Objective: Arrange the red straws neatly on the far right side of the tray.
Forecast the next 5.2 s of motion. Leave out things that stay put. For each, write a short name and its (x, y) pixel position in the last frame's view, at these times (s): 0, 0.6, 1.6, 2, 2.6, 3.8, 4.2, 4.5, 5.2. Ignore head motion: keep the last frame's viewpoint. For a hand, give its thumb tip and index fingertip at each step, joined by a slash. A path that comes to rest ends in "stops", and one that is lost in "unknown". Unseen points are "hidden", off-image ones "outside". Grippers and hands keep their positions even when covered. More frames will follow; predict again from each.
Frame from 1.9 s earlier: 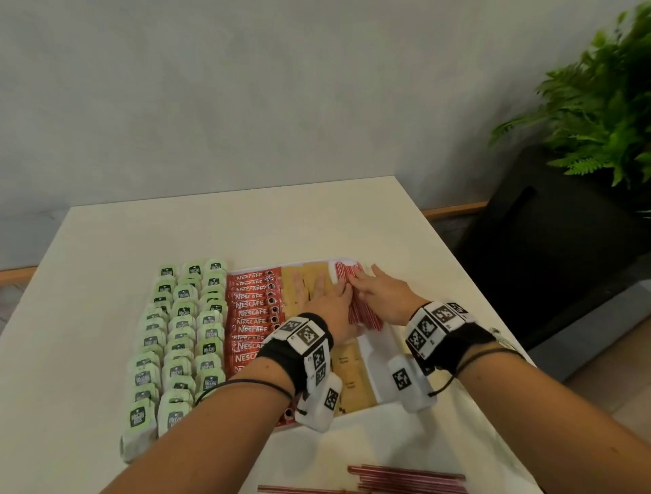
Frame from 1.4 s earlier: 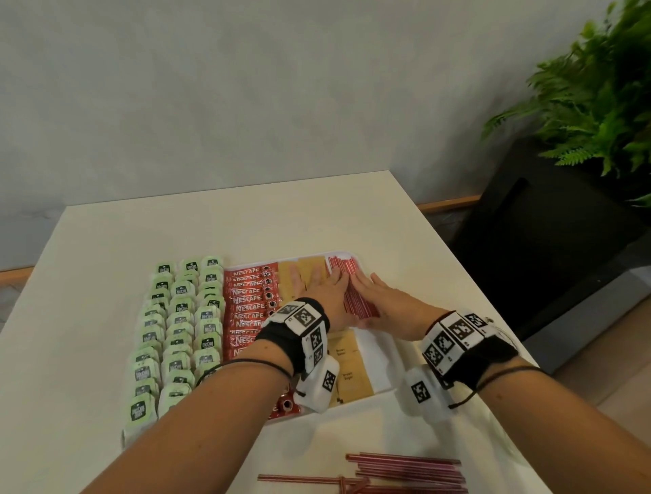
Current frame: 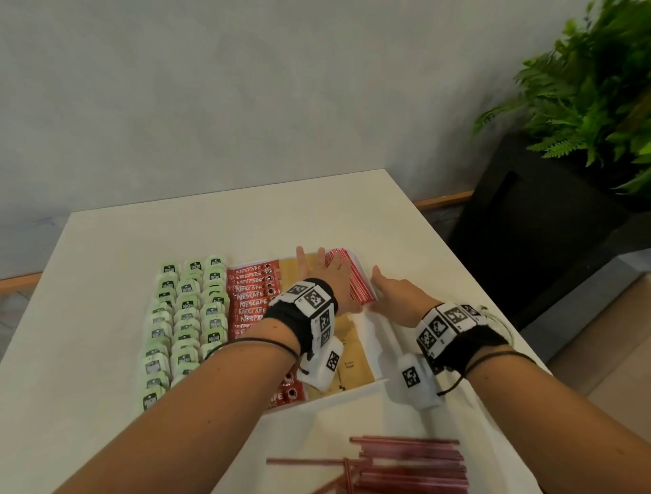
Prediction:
first bunch of red straws: (352, 276) (354, 301) stops
second bunch of red straws: (407, 463) (407, 463) (399, 439) (367, 475) (380, 453) (341, 374) (360, 378) (389, 401) (386, 397)
left hand: (365, 305)/(346, 254) (374, 476)/(331, 416) (304, 452)/(304, 442) (372, 473)/(357, 464) outside/(358, 478) (367, 381)/(377, 407) (392, 395)/(393, 416) (424, 446)/(418, 474) (399, 436)/(374, 453)
right hand: (366, 300)/(374, 265) (397, 459)/(394, 387) (434, 466)/(420, 445) outside/(392, 468) outside/(386, 479) outside/(379, 361) outside/(376, 351) (433, 367)/(390, 342) (404, 380)/(419, 417)

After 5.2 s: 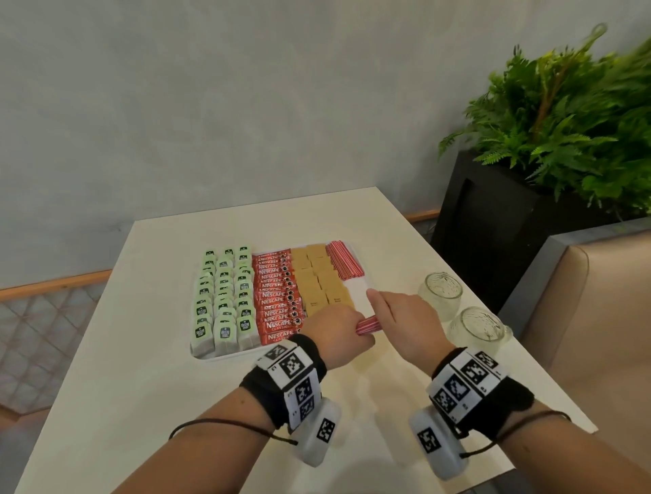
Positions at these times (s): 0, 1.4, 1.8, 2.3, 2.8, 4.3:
second bunch of red straws: (366, 326) (363, 327) (359, 311) (329, 302) (332, 296) (367, 300)
left hand: (369, 332)/(353, 344) (380, 343)/(368, 356) (375, 330)/(353, 343) (350, 295)/(342, 308) (351, 292)/(340, 303) (372, 309)/(350, 271)
right hand: (369, 290)/(382, 320) (362, 288)/(385, 305) (391, 252)/(354, 261) (338, 342)/(354, 246) (330, 341)/(342, 265) (356, 287)/(363, 293)

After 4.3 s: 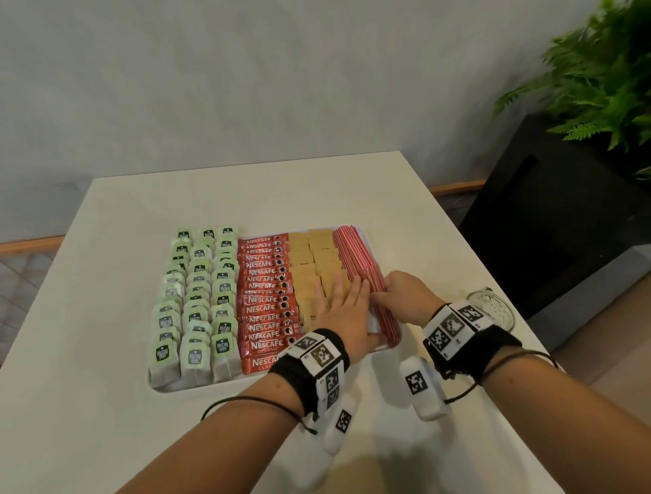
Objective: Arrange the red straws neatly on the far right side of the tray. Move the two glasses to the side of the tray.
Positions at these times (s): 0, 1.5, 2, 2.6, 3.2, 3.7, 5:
second bunch of red straws: (382, 311) (376, 311) (356, 286) stops
white tray of sachets: (273, 303) (273, 303) (272, 300) (252, 276) stops
clear glass mug: (487, 311) (487, 311) (487, 311) (487, 311) (487, 311) (487, 311) (392, 245)
clear glass mug: (543, 392) (543, 392) (543, 392) (543, 392) (543, 392) (543, 392) (344, 284)
left hand: (390, 330)/(364, 274) (374, 337)/(340, 269) (254, 379)/(183, 297) (233, 348)/(180, 275) (320, 329)/(291, 284) (486, 422)/(449, 352) (371, 305)/(344, 263)
right hand: (371, 296)/(379, 306) (369, 327)/(375, 270) (329, 365)/(375, 260) (310, 332)/(352, 237) (409, 373)/(448, 274) (507, 414)/(534, 327) (389, 262)/(407, 219)

